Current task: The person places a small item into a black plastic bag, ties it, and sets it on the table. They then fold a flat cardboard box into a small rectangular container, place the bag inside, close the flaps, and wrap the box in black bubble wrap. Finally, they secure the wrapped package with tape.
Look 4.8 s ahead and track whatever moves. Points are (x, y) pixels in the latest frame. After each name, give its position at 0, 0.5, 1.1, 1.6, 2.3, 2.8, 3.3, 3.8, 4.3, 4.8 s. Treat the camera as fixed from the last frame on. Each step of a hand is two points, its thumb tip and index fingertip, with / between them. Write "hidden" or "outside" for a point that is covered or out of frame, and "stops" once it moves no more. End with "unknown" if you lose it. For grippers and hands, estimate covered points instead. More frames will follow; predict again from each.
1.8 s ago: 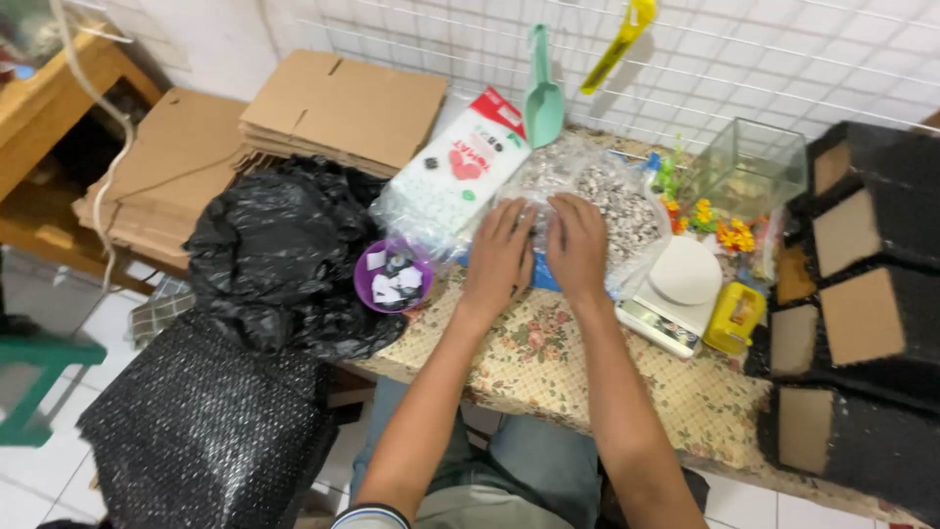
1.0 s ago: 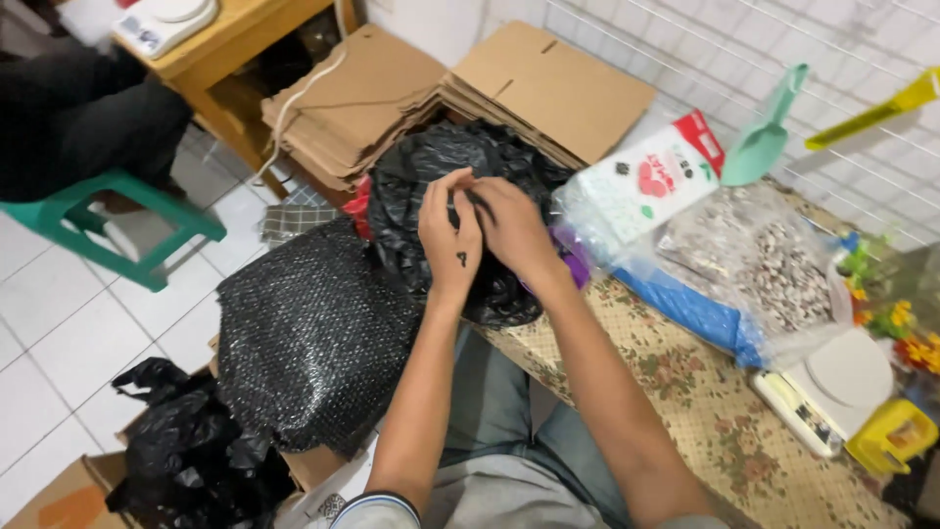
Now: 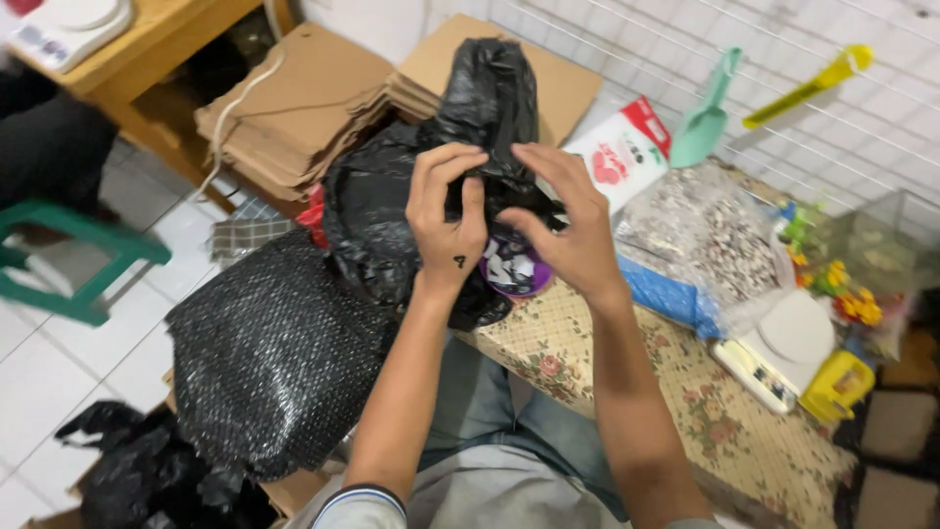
small black plastic bag: (489, 118) (695, 221) (734, 241) (764, 264) (721, 217) (692, 226) (674, 193) (653, 130) (707, 182) (720, 238)
small clear packet of gravel: (656, 231) (656, 231) (656, 231) (656, 231) (656, 231) (656, 231) (656, 231) (663, 235) (773, 259) (711, 249)
left hand: (476, 168)/(487, 158) (718, 256)/(693, 204) (686, 210)/(696, 220) (718, 249)/(738, 266) (682, 217)/(713, 187) (654, 213)/(669, 206) (617, 193)/(619, 162) (608, 167)/(582, 131) (657, 192)/(652, 151) (673, 248)/(686, 217)
right hand: (498, 210)/(516, 153) (710, 205)/(709, 203) (733, 270)/(749, 247) (806, 262)/(797, 265) (736, 263)/(749, 225) (701, 284)/(721, 237) (782, 221)/(792, 206) (643, 248)/(659, 221) (748, 275)/(773, 243) (713, 252)/(712, 238)

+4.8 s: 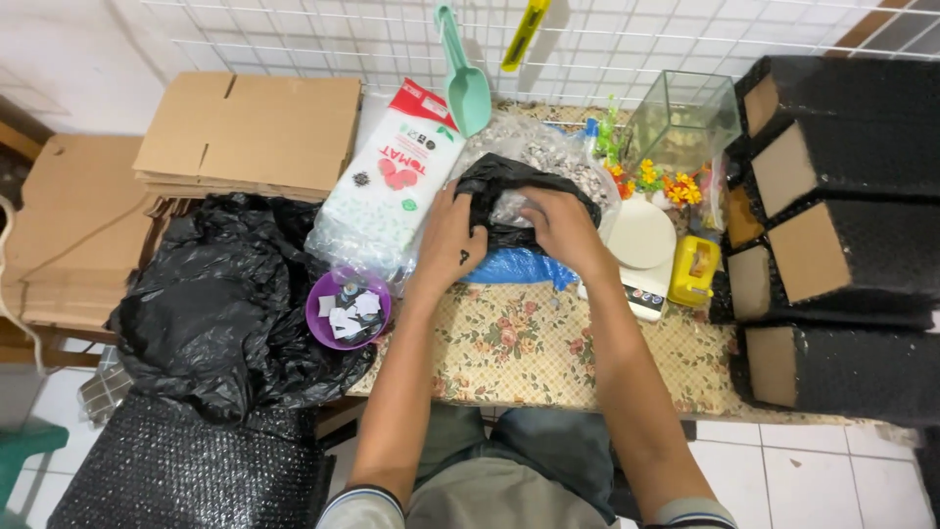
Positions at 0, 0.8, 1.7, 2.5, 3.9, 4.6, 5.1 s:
small black plastic bag: (517, 194) (538, 193) (494, 176) (560, 157) (507, 155) (517, 183) (493, 183)
left hand: (479, 224)/(481, 186) (510, 211)/(516, 198) (413, 157)/(429, 135) (517, 194)/(508, 165) (460, 146)/(433, 142) (551, 159)/(510, 146) (396, 85)/(411, 103)
right hand: (517, 211)/(512, 196) (551, 215)/(590, 148) (549, 196)/(542, 170) (592, 162)/(581, 150) (522, 181)/(530, 187) (531, 189)/(548, 177) (567, 161)/(569, 150)

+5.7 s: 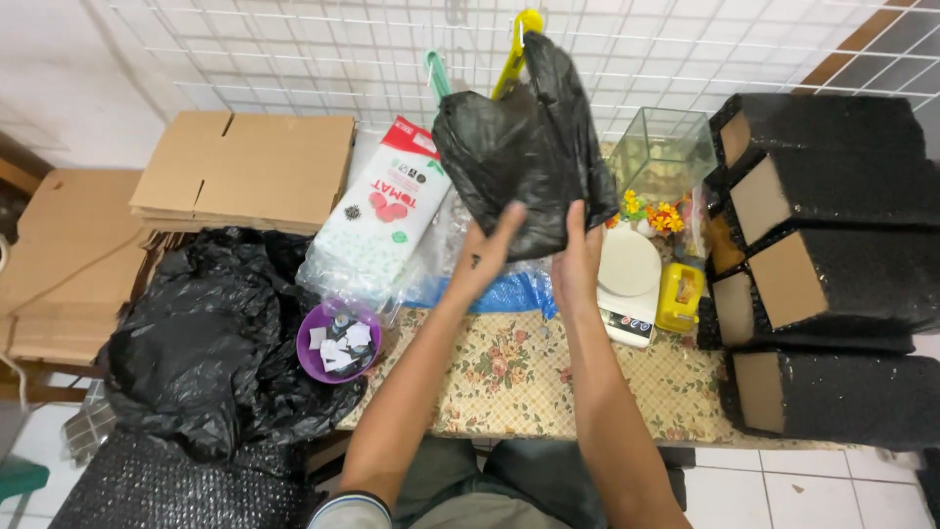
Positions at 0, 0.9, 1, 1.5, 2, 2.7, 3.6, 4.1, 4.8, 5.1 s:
small black plastic bag: (526, 165) (507, 180) (491, 179) (472, 181) (468, 201) (485, 211) (504, 171) (488, 173) (528, 174) (532, 192)
left hand: (538, 199)/(512, 206) (506, 202)/(488, 210) (478, 196)/(467, 197) (486, 204)/(452, 182) (460, 188)/(447, 168) (434, 121)/(416, 102) (479, 200)/(492, 193) (475, 206)/(469, 187) (529, 231)/(518, 215) (504, 215)/(517, 207)
right hand: (582, 196)/(586, 183) (581, 206)/(598, 195) (591, 200)/(623, 183) (505, 228)/(505, 199) (515, 236)/(512, 211) (527, 253)/(518, 226) (542, 207)/(532, 196) (519, 228)/(510, 215) (529, 225)/(531, 210) (510, 228)/(509, 210)

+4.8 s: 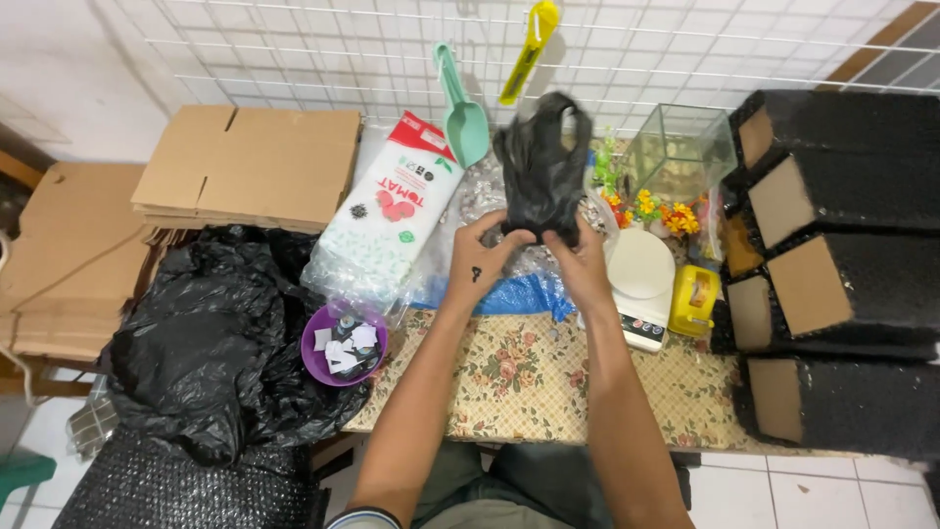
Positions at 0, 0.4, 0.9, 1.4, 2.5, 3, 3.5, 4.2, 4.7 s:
small black plastic bag: (542, 173) (546, 191) (499, 206) (543, 216) (524, 236) (527, 234) (534, 216) stops
left hand: (543, 232)/(531, 216) (517, 215)/(530, 207) (490, 175)/(493, 176) (506, 231)/(506, 229) (522, 215)/(521, 204) (515, 225)/(520, 202) (525, 255)/(523, 179) (526, 235)/(544, 218) (524, 221)/(524, 222)
right hand: (543, 226)/(545, 210) (523, 229)/(522, 210) (492, 268)/(498, 280) (570, 225)/(566, 221) (534, 226)/(539, 195) (540, 229)/(545, 202) (548, 225)/(559, 186) (568, 200)/(569, 222) (559, 207)/(554, 204)

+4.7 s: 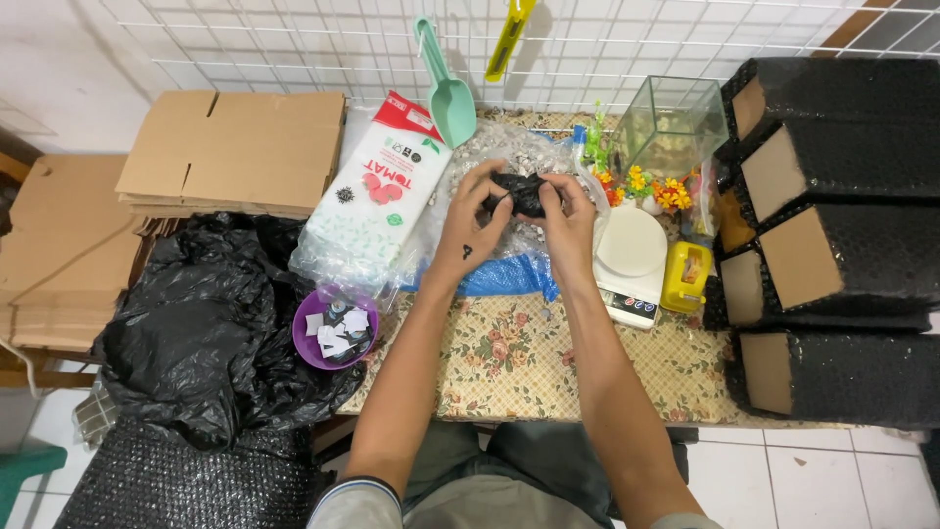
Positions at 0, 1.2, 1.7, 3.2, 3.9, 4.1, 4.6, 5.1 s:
small black plastic bag: (517, 195) (491, 204) (493, 212) (481, 219) stops
brown cardboard box: (232, 148) (232, 148) (232, 148) (202, 157) (173, 154) (245, 151) (479, 113) (532, 110)
left hand: (509, 197)/(510, 199) (480, 221)/(491, 196) (489, 224)/(482, 212) (232, 234)/(198, 222) (188, 213)/(212, 195) (269, 207)/(277, 191) (437, 196)/(425, 172) (491, 198)/(486, 197)
right hand: (545, 183)/(540, 179) (504, 202)/(505, 180) (493, 227)/(498, 195) (280, 214)/(262, 176) (294, 201)/(270, 184) (346, 226)/(335, 199) (546, 175)/(543, 157) (580, 188)/(577, 174)

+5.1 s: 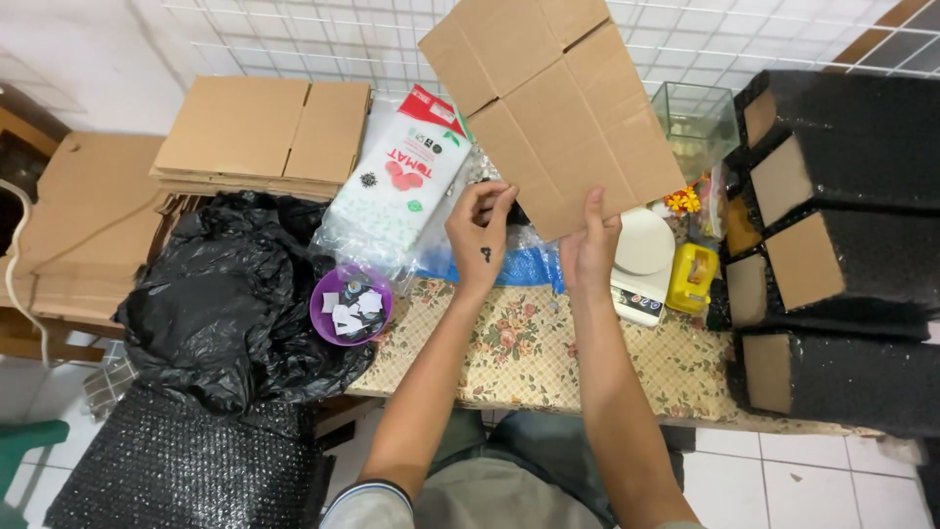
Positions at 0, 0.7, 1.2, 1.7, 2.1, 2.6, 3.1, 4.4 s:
brown cardboard box: (555, 106) (595, 106) (568, 115) (547, 128) (589, 112) (553, 153) (545, 170) (585, 253)
left hand: (511, 188)/(506, 187) (474, 184)/(478, 190) (479, 173)/(473, 172) (442, 179)/(460, 189) (460, 174)/(438, 151) (427, 151)/(429, 127) (454, 183)/(470, 145) (532, 292)/(562, 209)
right hand: (597, 183)/(594, 170) (629, 192)/(621, 181) (624, 191)/(610, 174) (631, 180)/(629, 165) (671, 170)/(677, 152) (648, 164)/(663, 142) (610, 183)/(614, 143) (741, 186)/(666, 181)

